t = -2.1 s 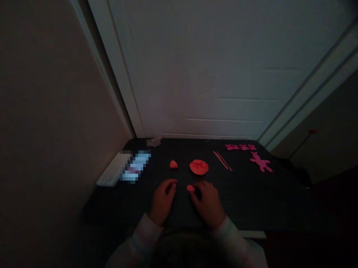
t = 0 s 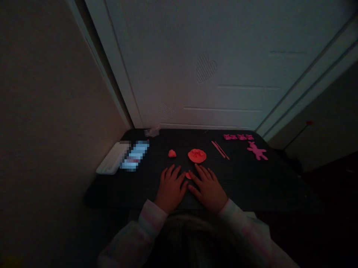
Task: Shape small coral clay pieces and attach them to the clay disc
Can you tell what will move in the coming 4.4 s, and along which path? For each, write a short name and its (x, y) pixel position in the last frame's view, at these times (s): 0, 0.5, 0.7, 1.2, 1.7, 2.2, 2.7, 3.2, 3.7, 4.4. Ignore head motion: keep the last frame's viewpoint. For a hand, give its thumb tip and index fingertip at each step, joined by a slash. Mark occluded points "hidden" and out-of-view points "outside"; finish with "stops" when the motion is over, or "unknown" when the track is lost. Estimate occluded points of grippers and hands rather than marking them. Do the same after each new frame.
small coral clay piece: (189, 176) (190, 175) (187, 176) (190, 173) (187, 172) (187, 172) (181, 174) (182, 174) stops
left hand: (187, 182)/(187, 173) (189, 187)/(189, 174) (187, 185)/(187, 173) (182, 180)/(181, 169) (180, 180)/(180, 170) (180, 179)/(180, 170) (176, 177)/(180, 170) (178, 180)/(182, 174) (184, 183)/(185, 171) (185, 183)/(182, 169)

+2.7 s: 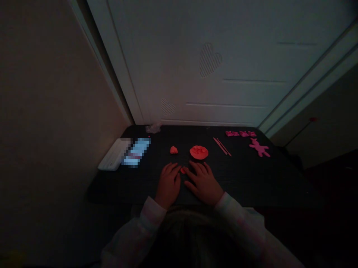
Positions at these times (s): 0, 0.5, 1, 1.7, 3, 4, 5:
left hand: (178, 174)/(182, 167) (180, 176)/(184, 170) (187, 179)/(187, 167) (187, 180)/(184, 166) (187, 180)/(184, 166) (187, 182)/(186, 169) (188, 184)/(186, 168)

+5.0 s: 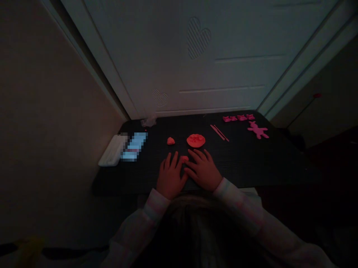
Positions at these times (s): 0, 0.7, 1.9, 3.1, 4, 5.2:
small coral clay piece: (184, 159) (185, 159) (185, 165) stops
left hand: (186, 172)/(183, 158) (188, 172)/(184, 159) (186, 162)/(186, 160) (188, 168)/(189, 165) (188, 166)/(184, 163) (186, 166)/(183, 162)
right hand: (186, 170)/(183, 161) (189, 166)/(187, 158) (192, 164)/(188, 160) (192, 167)/(191, 166) (191, 166)/(193, 165) (189, 166)/(188, 163)

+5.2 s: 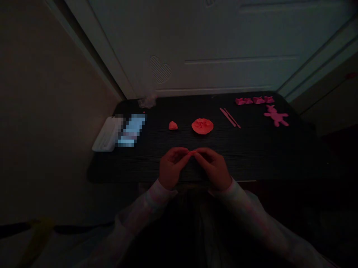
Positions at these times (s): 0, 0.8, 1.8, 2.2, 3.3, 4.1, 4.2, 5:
left hand: (190, 156)/(187, 151) (191, 155)/(186, 146) (192, 153)/(192, 153) (190, 153)/(190, 152) (192, 155)/(192, 152) stops

